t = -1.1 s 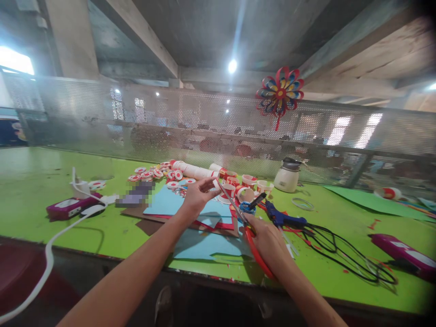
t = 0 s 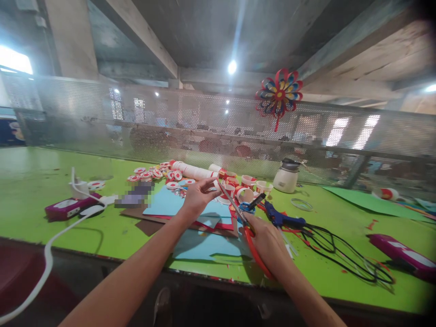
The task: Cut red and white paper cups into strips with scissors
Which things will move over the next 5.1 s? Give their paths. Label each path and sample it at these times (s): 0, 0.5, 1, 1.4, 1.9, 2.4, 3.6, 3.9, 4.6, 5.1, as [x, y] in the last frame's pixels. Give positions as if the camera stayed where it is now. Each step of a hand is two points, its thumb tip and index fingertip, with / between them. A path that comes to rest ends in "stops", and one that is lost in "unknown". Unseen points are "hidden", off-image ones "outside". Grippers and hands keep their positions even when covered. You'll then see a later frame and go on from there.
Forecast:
red and yellow handled scissors: [245, 224] [245, 225] [245, 226] [251, 225] [248, 222] [246, 224] [240, 230] [242, 230] [240, 239] [247, 239]
red and white paper cup piece: [216, 184] [216, 185] [217, 185] [217, 184] [211, 184] [212, 184] [197, 177] [203, 174] [225, 210] [228, 211]
left hand: [223, 193]/[219, 179] [223, 194]/[220, 180] [224, 194]/[221, 181] [220, 190]/[217, 177] [206, 180]/[211, 177] [208, 181]/[211, 181] [198, 174]/[198, 174] [204, 180]/[203, 173] [222, 199]/[220, 196] [232, 221]/[236, 207]
right hand: [246, 227]/[239, 214] [246, 228]/[239, 215] [244, 228]/[236, 217] [249, 225]/[245, 215] [249, 226]/[244, 212] [243, 226]/[239, 213] [242, 235]/[235, 222] [245, 236]/[235, 225] [245, 243]/[236, 229] [248, 242]/[242, 235]

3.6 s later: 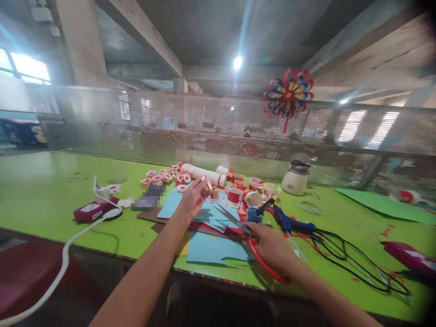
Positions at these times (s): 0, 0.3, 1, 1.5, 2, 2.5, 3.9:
red and yellow handled scissors: [249, 235] [251, 235] [250, 243] [256, 244] [259, 237] [268, 220] [269, 238]
red and white paper cup piece: [207, 184] [213, 182] [235, 215] [237, 216] [224, 180] [217, 184] [229, 188]
left hand: [208, 181]/[208, 180] [214, 188]/[213, 180] [231, 205]/[229, 201] [241, 226]/[245, 212] [223, 186]/[221, 176] [213, 181]/[214, 179] [229, 193]/[231, 180]
right hand: [251, 240]/[244, 227] [255, 241]/[245, 230] [255, 248]/[245, 233] [257, 247]/[252, 239] [264, 244]/[251, 231] [267, 225]/[256, 219] [258, 238]/[253, 234]

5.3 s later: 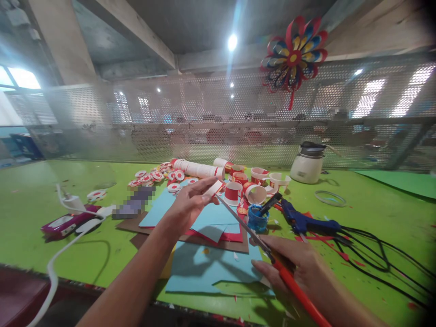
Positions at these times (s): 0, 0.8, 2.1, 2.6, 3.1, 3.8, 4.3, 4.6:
red and yellow handled scissors: [274, 260] [277, 262] [280, 257] [280, 254] [282, 256] [275, 250] stops
left hand: [211, 198]/[219, 179] [217, 199]/[221, 182] [209, 198]/[216, 175] [211, 199]/[217, 176] [213, 202]/[219, 178] [219, 205]/[218, 182] [228, 207]/[224, 179] [229, 207]/[225, 181]
right hand: [257, 263]/[249, 251] [260, 259]/[258, 259] [273, 264]/[252, 253] [271, 262]/[251, 251] [272, 264]/[248, 259] [264, 255]/[255, 249] [266, 252]/[251, 237] [265, 252]/[254, 236]

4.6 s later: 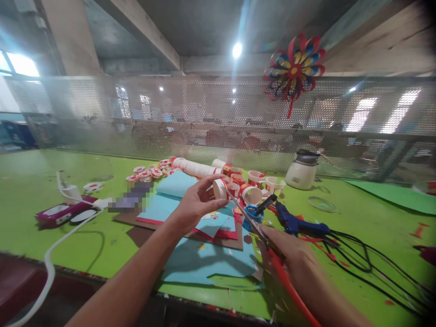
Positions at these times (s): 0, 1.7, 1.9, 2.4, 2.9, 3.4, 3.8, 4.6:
red and yellow handled scissors: [268, 248] [273, 250] [273, 254] [271, 258] [273, 259] [273, 256] [275, 265] [271, 250]
red and white paper cup piece: [220, 190] [212, 194] [211, 200] [209, 208] [209, 209] [210, 202] [211, 202] [218, 186]
left hand: [228, 202]/[225, 179] [211, 184]/[227, 192] [213, 185]/[224, 200] [215, 193]/[220, 208] [214, 196]/[219, 212] [216, 190]/[221, 203] [216, 188]/[222, 201] [218, 191]/[228, 182]
right hand: [259, 247]/[249, 232] [271, 262]/[258, 254] [275, 269]/[261, 266] [267, 270]/[257, 279] [267, 270]/[266, 283] [265, 263]/[252, 266] [263, 274]/[251, 270] [262, 252]/[250, 248]

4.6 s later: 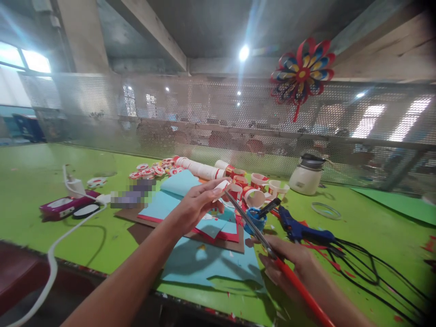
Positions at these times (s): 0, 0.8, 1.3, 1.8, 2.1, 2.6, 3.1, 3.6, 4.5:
red and yellow handled scissors: [274, 255] [275, 257] [273, 255] [283, 236] [278, 238] [283, 234] [282, 247] [289, 236] [281, 259]
red and white paper cup piece: [221, 187] [222, 191] [221, 190] [231, 208] [250, 229] [249, 225] [252, 232] [240, 200] [219, 198]
left hand: [222, 191]/[232, 183] [223, 194]/[232, 185] [224, 194]/[230, 185] [241, 215]/[244, 195] [254, 244]/[269, 233] [257, 239]/[263, 221] [261, 252]/[268, 231] [241, 206]/[244, 188] [217, 183]/[232, 190]
right hand: [264, 257]/[252, 251] [262, 255]/[253, 256] [264, 262]/[250, 253] [269, 238]/[262, 227] [266, 246]/[260, 226] [269, 242]/[265, 225] [270, 251]/[262, 226] [273, 241]/[268, 225] [282, 268]/[257, 263]

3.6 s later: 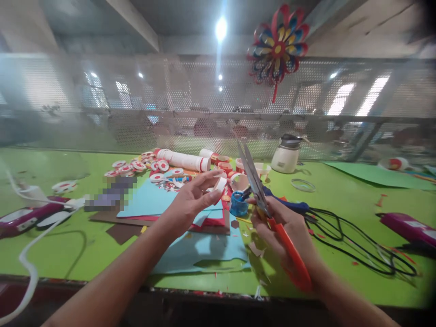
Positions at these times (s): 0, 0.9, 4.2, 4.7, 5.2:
red and yellow handled scissors: [267, 213] [258, 236] [262, 242] [260, 238] [259, 234]
red and white paper cup piece: [219, 185] [198, 187] [190, 201] [191, 200] [192, 198]
left hand: [220, 192]/[223, 174] [194, 171]/[211, 176] [188, 182]/[206, 197] [191, 181]/[206, 194] [192, 182]/[210, 190]
right hand: [253, 220]/[249, 206] [257, 244]/[237, 243] [272, 231]/[248, 261] unknown

